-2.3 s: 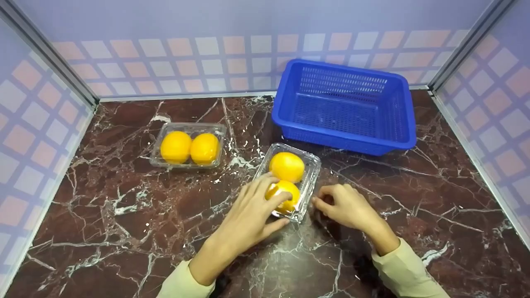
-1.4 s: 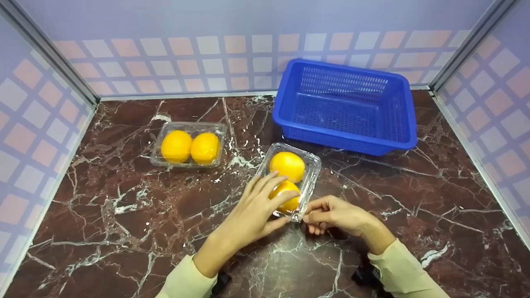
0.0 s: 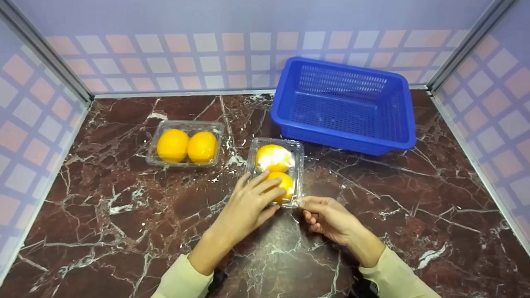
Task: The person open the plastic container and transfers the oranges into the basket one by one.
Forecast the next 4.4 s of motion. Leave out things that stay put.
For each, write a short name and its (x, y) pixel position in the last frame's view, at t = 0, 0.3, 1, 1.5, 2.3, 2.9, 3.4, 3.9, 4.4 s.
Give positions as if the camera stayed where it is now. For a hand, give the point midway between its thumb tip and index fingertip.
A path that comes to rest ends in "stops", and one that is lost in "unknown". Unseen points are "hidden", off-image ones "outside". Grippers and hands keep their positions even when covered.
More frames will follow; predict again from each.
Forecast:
left hand: (280, 197) (280, 197) (281, 198) (280, 201) (287, 203) (288, 205) (288, 205) (300, 184) (299, 178)
right hand: (296, 202) (294, 203) (295, 206) (291, 212) (287, 216) (296, 195) (304, 167) (303, 159) (302, 160)

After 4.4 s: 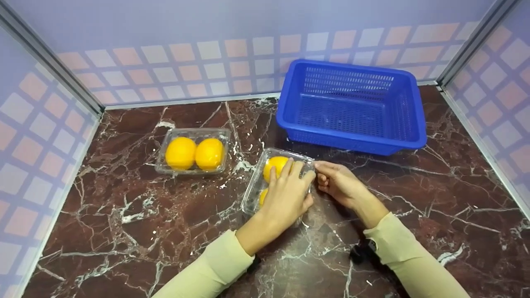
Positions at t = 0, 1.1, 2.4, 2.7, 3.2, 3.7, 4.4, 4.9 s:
clear plastic clamshell container: (277, 185) (275, 184) (261, 180) (257, 177) stops
left hand: (307, 182) (306, 184) (224, 135) (204, 139) (201, 140) (222, 155) (256, 195) (258, 200)
right hand: (310, 164) (308, 165) (307, 165) (307, 166) (308, 165) (310, 159) (292, 171) (269, 195)

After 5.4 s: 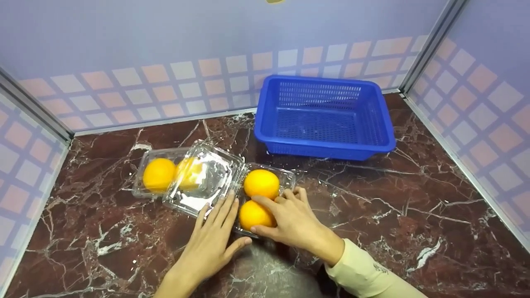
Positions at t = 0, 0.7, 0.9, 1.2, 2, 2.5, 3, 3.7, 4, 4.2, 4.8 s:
orange: (257, 215) (257, 215) (257, 215) (258, 214) (262, 202) (277, 190) (278, 173) (287, 143) (290, 135) (291, 127) (297, 93)
right hand: (250, 209) (251, 208) (251, 209) (251, 207) (255, 199) (268, 187) (269, 171) (278, 140) (279, 132) (281, 124) (285, 89)

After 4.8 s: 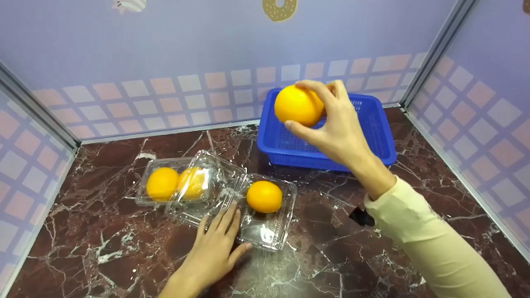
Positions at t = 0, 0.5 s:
orange: (299, 106) (308, 87)
right hand: (288, 102) (298, 82)

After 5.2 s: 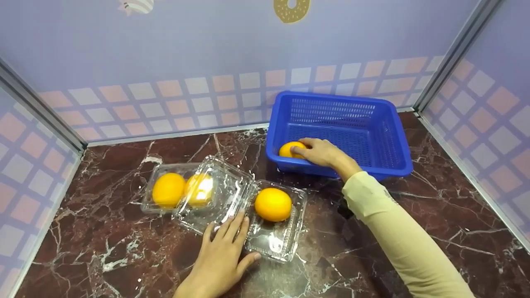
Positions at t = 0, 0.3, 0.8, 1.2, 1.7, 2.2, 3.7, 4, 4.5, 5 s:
orange: (273, 204) (273, 204) (273, 204) (273, 204) (273, 204) (273, 204) (270, 211) (272, 216) stops
right hand: (292, 141) (293, 141) (294, 140) (294, 135) (296, 126) (276, 153) (261, 210) (263, 215) stops

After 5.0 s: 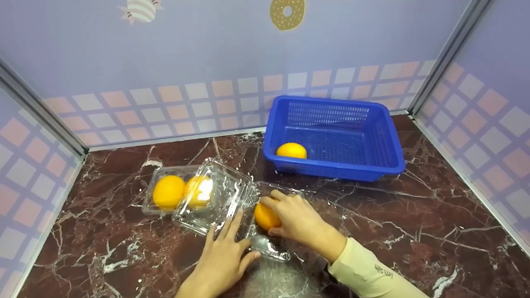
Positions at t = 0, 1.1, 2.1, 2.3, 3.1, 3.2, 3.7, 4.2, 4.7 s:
orange: (270, 215) (270, 214) (268, 214) (271, 209) (284, 189) (288, 185) (298, 172) (302, 159) (311, 150)
right hand: (262, 214) (263, 214) (260, 213) (262, 209) (276, 190) (279, 186) (291, 171) (296, 158) (304, 148)

